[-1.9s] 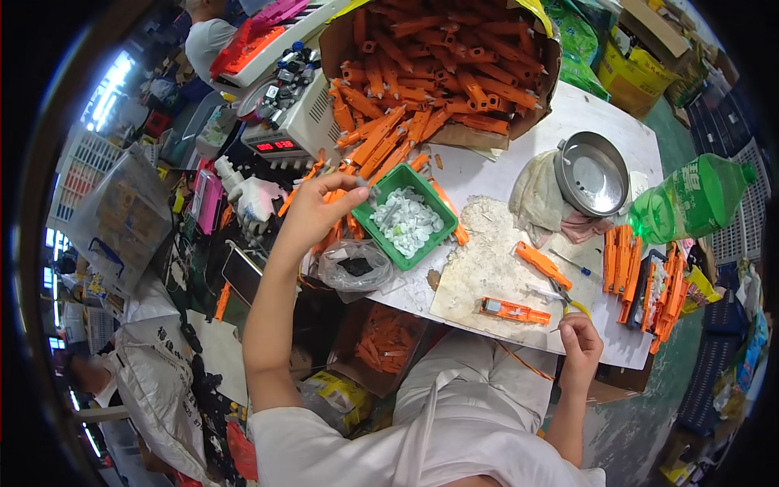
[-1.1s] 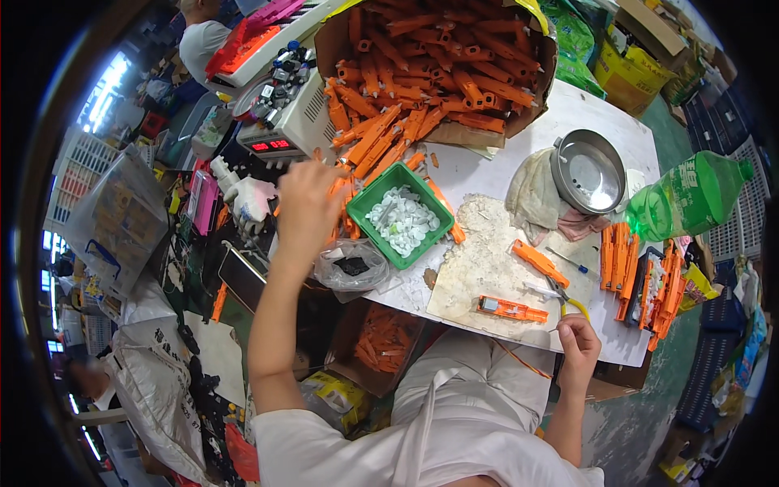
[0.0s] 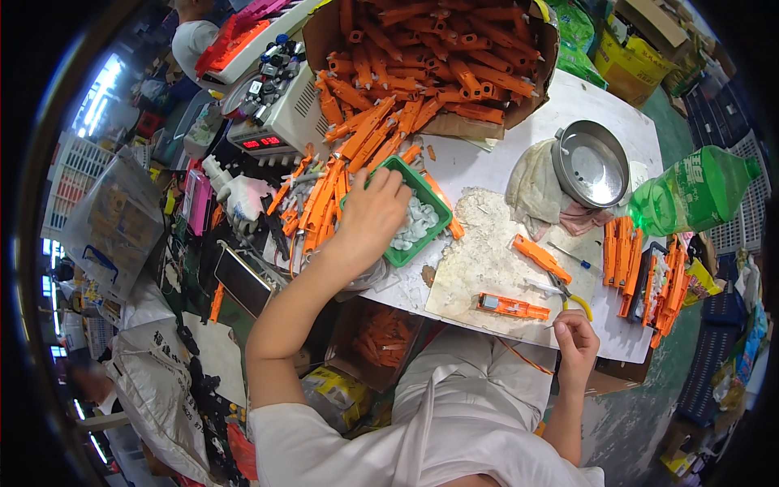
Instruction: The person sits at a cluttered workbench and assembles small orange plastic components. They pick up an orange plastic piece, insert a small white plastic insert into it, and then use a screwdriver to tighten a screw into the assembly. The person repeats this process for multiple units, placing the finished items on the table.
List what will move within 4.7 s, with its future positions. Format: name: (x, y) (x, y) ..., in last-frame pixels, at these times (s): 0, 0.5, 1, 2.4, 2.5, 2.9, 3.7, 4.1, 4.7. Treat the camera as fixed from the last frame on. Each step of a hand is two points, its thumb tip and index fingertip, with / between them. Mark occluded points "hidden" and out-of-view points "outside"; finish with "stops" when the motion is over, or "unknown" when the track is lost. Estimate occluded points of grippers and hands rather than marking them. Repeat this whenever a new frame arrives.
orange casing half with motor: (514, 307) (514, 307) (514, 307) (514, 307) (514, 307) (514, 307) (514, 307) (502, 304) (498, 304)
small white plastic insert: hidden hidden hidden (529, 332) (530, 333) (531, 334) (527, 316) hidden hidden
left hand: (400, 217)/(403, 199) (397, 242)/(398, 233) (396, 237)/(395, 235) (520, 332)/(526, 334) (521, 335)/(528, 337) (520, 339)/(533, 328) (494, 340)/(495, 322) (487, 333)/(491, 312) (489, 332)/(495, 311)
right hand: (555, 325)/(556, 327) (552, 325)/(554, 325) (551, 326)/(553, 326) (534, 332)/(541, 326) (535, 332)/(540, 325) (538, 337)/(538, 321) (530, 319)/(535, 313) (505, 307)/(509, 300) (514, 298)/(516, 286)

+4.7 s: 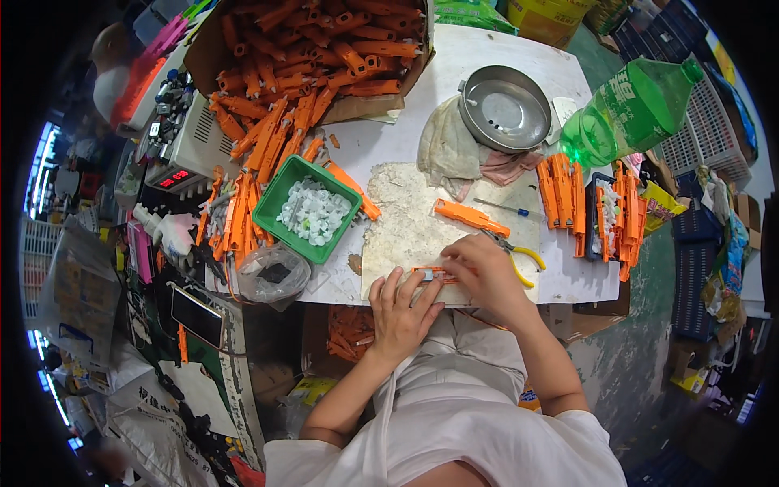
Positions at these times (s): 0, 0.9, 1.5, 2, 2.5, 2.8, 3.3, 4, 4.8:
orange casing half with motor: (438, 275) (448, 277) stops
orange casing cover half: (471, 218) (446, 274) (452, 208) stops
left hand: (440, 305)/(438, 282) (418, 293)/(403, 259) (425, 268)/(419, 237) (489, 428)/(504, 428) outside (440, 326)/(450, 301) (453, 314)/(451, 280) stops
right hand: (453, 265)/(452, 252) (464, 289)/(462, 266) (482, 241)/(484, 224) (496, 283)/(500, 272) (492, 279)/(496, 273) (487, 280)/(491, 273) (484, 288)/(488, 270) (484, 286)/(482, 265) (485, 271)/(482, 250)

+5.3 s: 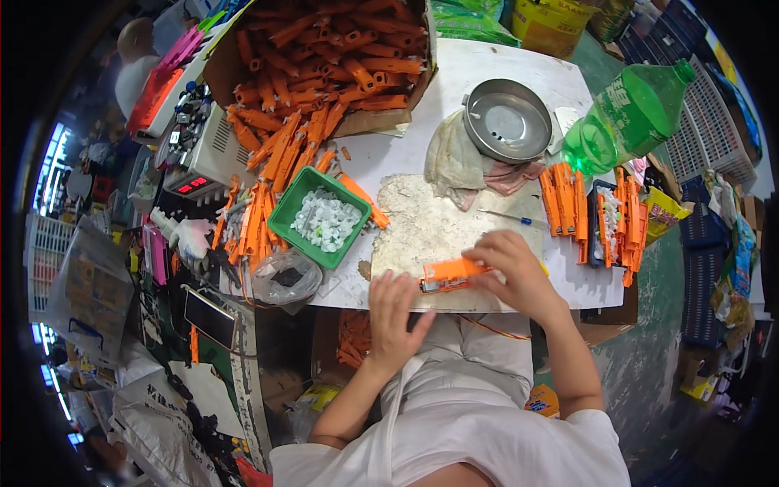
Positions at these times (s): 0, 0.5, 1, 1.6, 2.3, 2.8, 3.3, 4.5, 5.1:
orange casing half with motor: (452, 285) (452, 287) (456, 288) (448, 286) (493, 308) (509, 302) (476, 307) (457, 286) (449, 240)
orange casing cover half: (456, 269) (453, 281) (457, 284) (450, 282) (490, 302) (504, 297) (471, 302) (453, 281) (443, 235)
orange power lead with yellow plug: (495, 330) (495, 330) (495, 330) (495, 330) (495, 330) (495, 330) (495, 330) (519, 340) (473, 281)
left hand: (435, 312)/(418, 279) (431, 296)/(425, 271) (434, 296)/(437, 278) (437, 293)/(438, 276) (473, 320)/(471, 299) (503, 310)/(500, 292) (471, 318)/(484, 301) (445, 289)/(471, 275) (450, 247)/(455, 228)
right hand: (475, 278)/(470, 253) (470, 293)/(464, 272) (489, 282)/(497, 271) (462, 290)/(476, 271) (509, 301)/(503, 287) (536, 296)/(522, 288) (560, 288)/(538, 277) (574, 336)/(569, 322) (462, 299)/(484, 276)

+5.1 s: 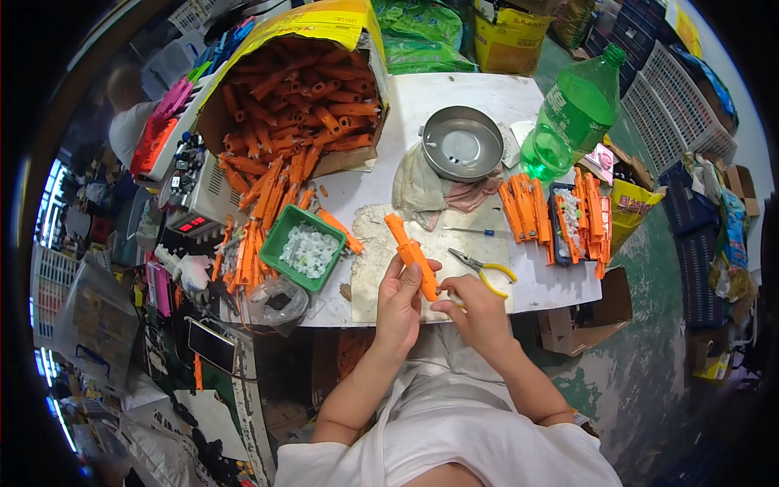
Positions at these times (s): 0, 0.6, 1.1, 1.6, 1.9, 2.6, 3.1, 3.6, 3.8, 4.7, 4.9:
orange casing half with motor: (413, 258) (415, 251) (479, 198) (479, 200) (477, 199) (477, 198) (439, 226) hidden hidden hidden hidden
orange casing cover half: (413, 256) (415, 249) (480, 196) (479, 197) (477, 197) (477, 196) (438, 224) hidden hidden hidden hidden
assembled orange plastic unit: (341, 230) (341, 230) (341, 230) (341, 230) (341, 230) (341, 230) (341, 230) (341, 230) (341, 230) (355, 221) (399, 188)
orange power lead with yellow plug: (448, 296) (447, 296) (487, 317) (491, 318) (490, 317) (491, 315) (473, 326) (467, 344) (465, 351) (457, 347) (463, 343)
left hand: (413, 264)/(419, 248) (425, 255)/(415, 243) (427, 274)/(404, 251) (430, 275)/(424, 260) (431, 276)/(427, 262) (430, 275)/(430, 263) (437, 274)/(437, 261) (373, 216)/(376, 202) (331, 201)/(339, 198) (338, 219)/(345, 207) (381, 204)/(388, 197)
right hand: (432, 309)/(449, 287) (428, 290)/(442, 281) (475, 231)/(489, 235) (477, 229)/(493, 238) (476, 230)/(490, 237) (474, 229)/(487, 238) (448, 271)/(451, 265) (459, 319)/(468, 318) (468, 322)/(477, 326) (458, 324)/(464, 325) (462, 308)/(469, 308)

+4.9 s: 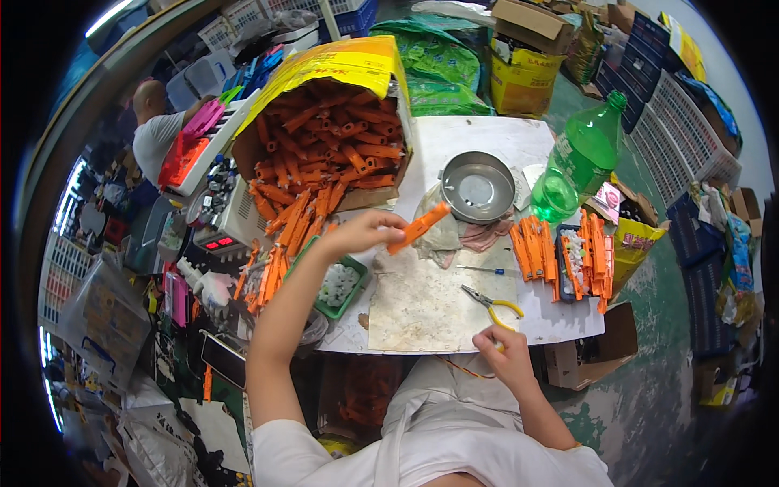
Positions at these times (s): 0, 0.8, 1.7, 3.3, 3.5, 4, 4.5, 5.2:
assembled orange plastic unit: (419, 228) (452, 277) (431, 299) (437, 332) (436, 340) (433, 330) (438, 334) (438, 322)
small blue-handled screwdriver: (483, 269) (483, 269) (483, 269) (474, 309) (473, 317) (469, 327) (471, 336) (469, 346)
left hand: (401, 241)/(407, 235) (464, 294)/(461, 277) (441, 302)/(434, 281) (442, 338)/(447, 308) (443, 346)/(452, 318) (440, 339)/(446, 308) (445, 343)/(452, 314) (443, 327)/(447, 301)
right hand: (471, 340)/(478, 340) (456, 317)/(472, 306) (486, 348)/(494, 336) (490, 319)/(484, 311) (493, 325)/(482, 319) (488, 336)/(479, 328) (490, 339)/(478, 343) (486, 355)/(479, 347)

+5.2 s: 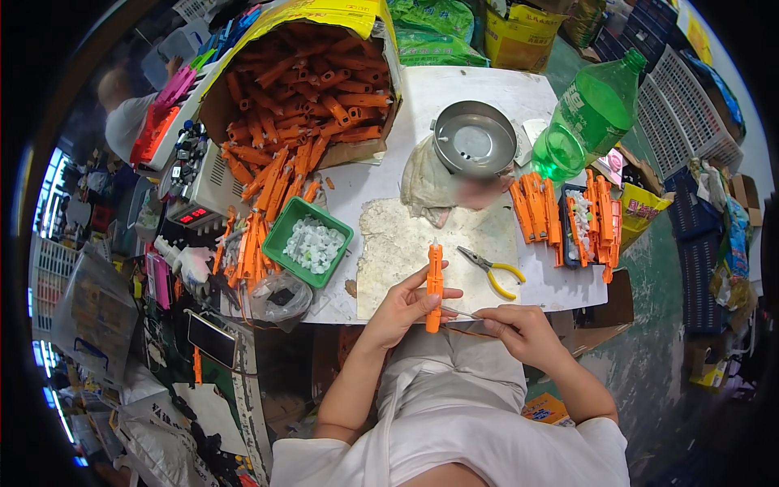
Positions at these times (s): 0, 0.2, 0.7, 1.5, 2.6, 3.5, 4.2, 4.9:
assembled orange plastic unit: (435, 289) (437, 293) (426, 287) (430, 288) (415, 285) (415, 286) (419, 283) (427, 292)
small blue-handled screwdriver: (469, 315) (471, 319) (473, 304) (455, 258) (458, 290) (456, 296) (461, 291) (462, 300)
left hand: (440, 294)/(443, 264) (445, 301)/(446, 269) (431, 289)/(439, 264) (443, 299)/(434, 268) (414, 299)/(419, 267) (414, 299)/(422, 268) (417, 297)/(419, 267) (434, 298)/(433, 269)
right hand: (487, 325)/(478, 316) (487, 325)/(480, 322) (493, 315)/(483, 294) (466, 271)/(462, 267) (478, 306)/(468, 290) (476, 315)/(468, 294) (476, 307)/(470, 290) (480, 309)/(468, 306)

